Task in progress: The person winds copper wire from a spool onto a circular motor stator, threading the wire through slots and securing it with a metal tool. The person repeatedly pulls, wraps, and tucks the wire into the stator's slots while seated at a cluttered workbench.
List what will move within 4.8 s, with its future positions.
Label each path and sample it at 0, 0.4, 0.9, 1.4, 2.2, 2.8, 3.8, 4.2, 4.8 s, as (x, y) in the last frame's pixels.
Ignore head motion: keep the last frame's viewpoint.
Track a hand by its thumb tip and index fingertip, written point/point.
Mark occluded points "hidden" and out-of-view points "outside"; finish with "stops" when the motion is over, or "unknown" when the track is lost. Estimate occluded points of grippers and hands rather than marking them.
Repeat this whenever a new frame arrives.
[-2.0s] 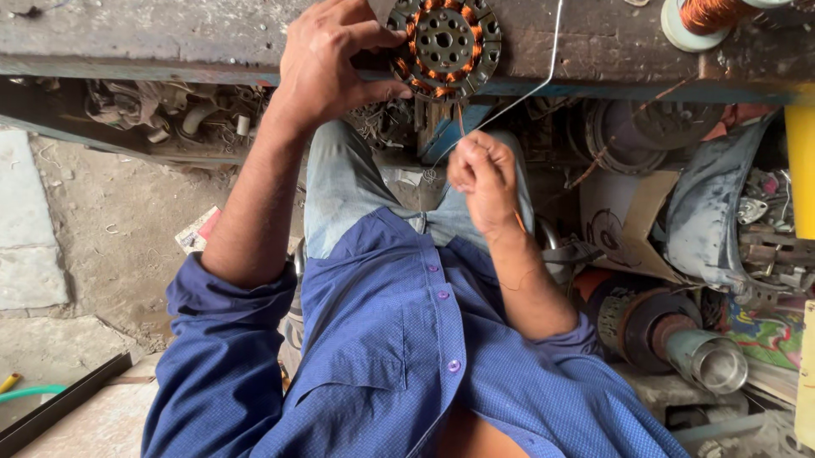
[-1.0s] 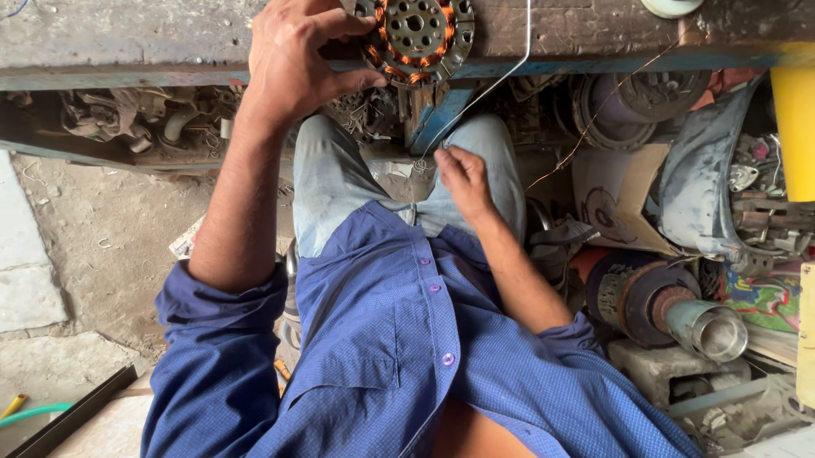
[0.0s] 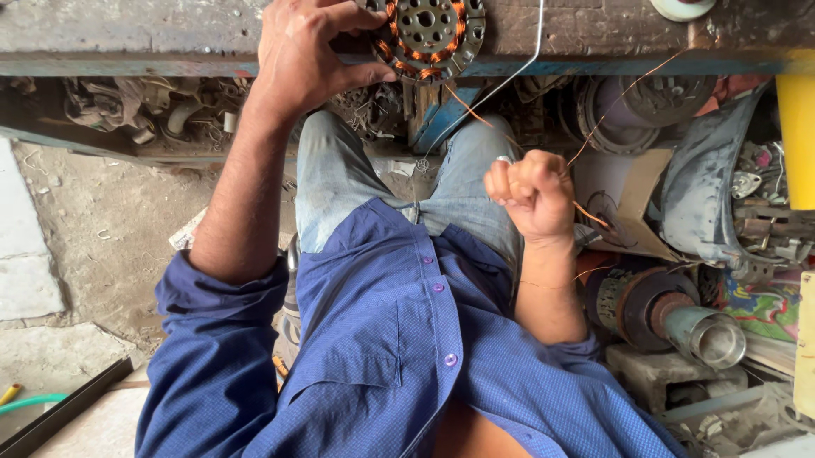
thin copper wire strand: (475, 114) (399, 141) (422, 155) (565, 189) (404, 143) (557, 116) (416, 107) (441, 118) (410, 131)
right hand: (542, 168)/(533, 196) (369, 219)/(387, 230) (405, 192)/(413, 210) (461, 196)/(463, 214) (375, 220)/(376, 204) (562, 126)/(551, 120) (411, 132)/(402, 157) (459, 148)/(448, 177) (400, 189)/(402, 211)

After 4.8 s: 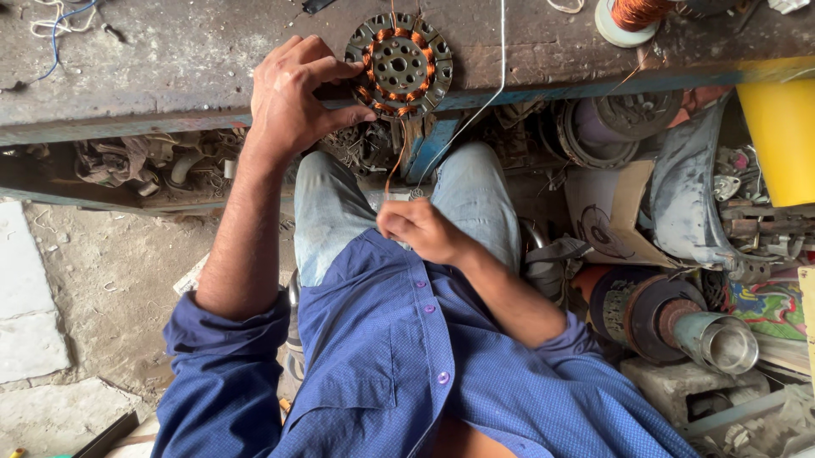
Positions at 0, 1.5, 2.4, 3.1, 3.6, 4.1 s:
thin copper wire strand: (396, 163) (425, 130) (390, 162) (435, 147) (424, 167) (412, 167)
right hand: (390, 218)/(395, 238) (430, 141)/(432, 164) (384, 192)/(397, 214) (450, 184)/(457, 205) (450, 224)/(454, 241) (411, 213)/(419, 221)

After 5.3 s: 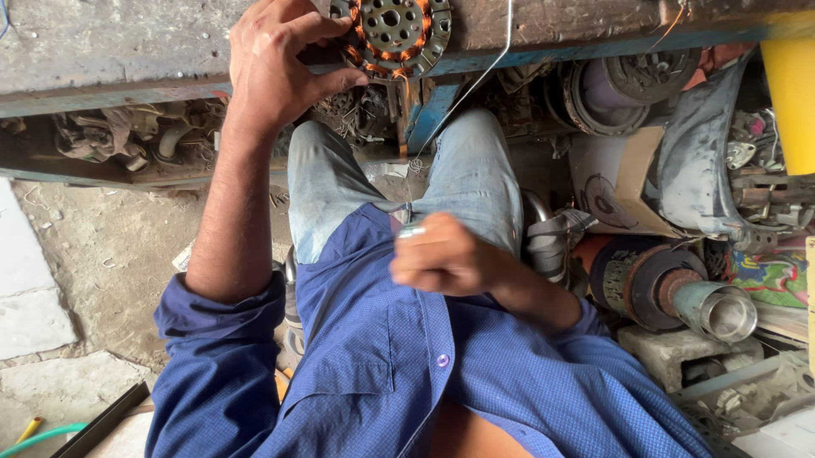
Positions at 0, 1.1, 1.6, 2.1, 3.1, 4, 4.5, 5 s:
thin copper wire strand: (407, 140) (402, 100) (405, 88) (409, 83) (397, 99) (429, 92) (390, 130) (391, 77)
left hand: (356, 89)/(337, 30) (400, 119)/(407, 134) (413, 130)/(403, 143) (378, 76)/(353, 13) (373, 76)/(344, 24) stops
right hand: (419, 278)/(407, 278) (391, 220)/(386, 213) (415, 90)/(407, 82) (422, 94)/(407, 90) (398, 134)/(382, 133) (468, 144)/(450, 145) (395, 166)/(382, 152) (398, 91)/(390, 113)

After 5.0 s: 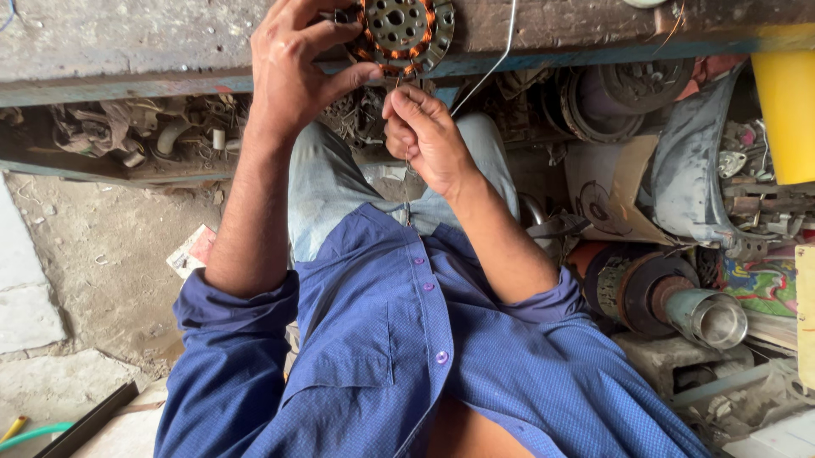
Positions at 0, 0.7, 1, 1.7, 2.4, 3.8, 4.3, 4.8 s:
thin copper wire strand: (396, 83) (427, 98) (443, 89) (450, 69) (436, 75) (376, 114) (403, 100) (421, 92)
left hand: (374, 80)/(352, 31) (375, 79)/(350, 31) (378, 82)/(355, 32) (381, 84)/(356, 34) (383, 77)/(358, 27) (346, 80)/(348, 18) (351, 79)/(357, 18) (363, 89)/(367, 23)
right hand: (402, 96)/(394, 118) (457, 121)/(445, 125) (476, 111)/(460, 110) (484, 70)/(468, 68) (479, 63)/(457, 67) (382, 129)/(367, 132) (407, 106)/(404, 120) (429, 99)/(434, 121)

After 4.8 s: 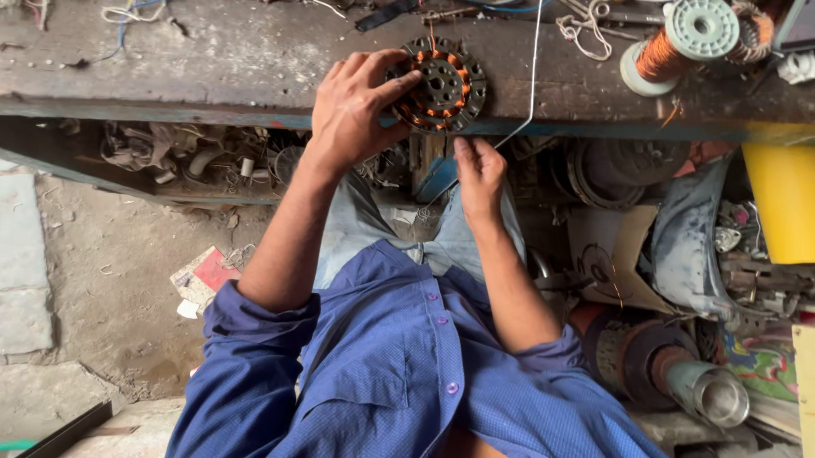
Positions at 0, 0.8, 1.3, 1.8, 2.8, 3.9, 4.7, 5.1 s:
thin copper wire strand: (452, 135) (442, 143) (419, 151) (421, 151) (430, 153) (469, 156) (464, 144) (418, 180)
left hand: (405, 127)/(418, 73) (397, 129)/(413, 73) (394, 130)/(411, 72) (418, 148)/(415, 73) stops
right hand: (459, 142)/(461, 162) (450, 168)/(461, 196) (406, 179)/(417, 204) (415, 172)/(415, 203) (438, 169)/(448, 206) (487, 180)/(483, 220) (516, 154)/(496, 178) (395, 219)/(410, 236)

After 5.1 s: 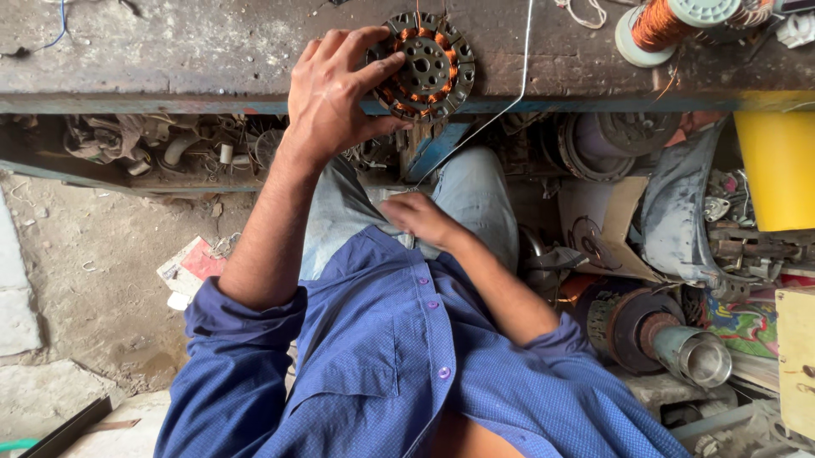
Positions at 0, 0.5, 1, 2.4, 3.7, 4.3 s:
thin copper wire strand: (405, 160) (436, 145) (459, 126) (446, 143) (452, 129) (426, 127)
left hand: (400, 128)/(401, 53) (405, 122)/(401, 46) (405, 125)/(400, 51) (404, 125)/(400, 50) (409, 126)/(397, 44) (417, 126)/(395, 47)
right hand: (383, 203)/(399, 220) (452, 175)/(453, 184) (473, 139)/(484, 132) (469, 171)/(462, 165) (459, 158)/(472, 135) (444, 138)/(429, 132)

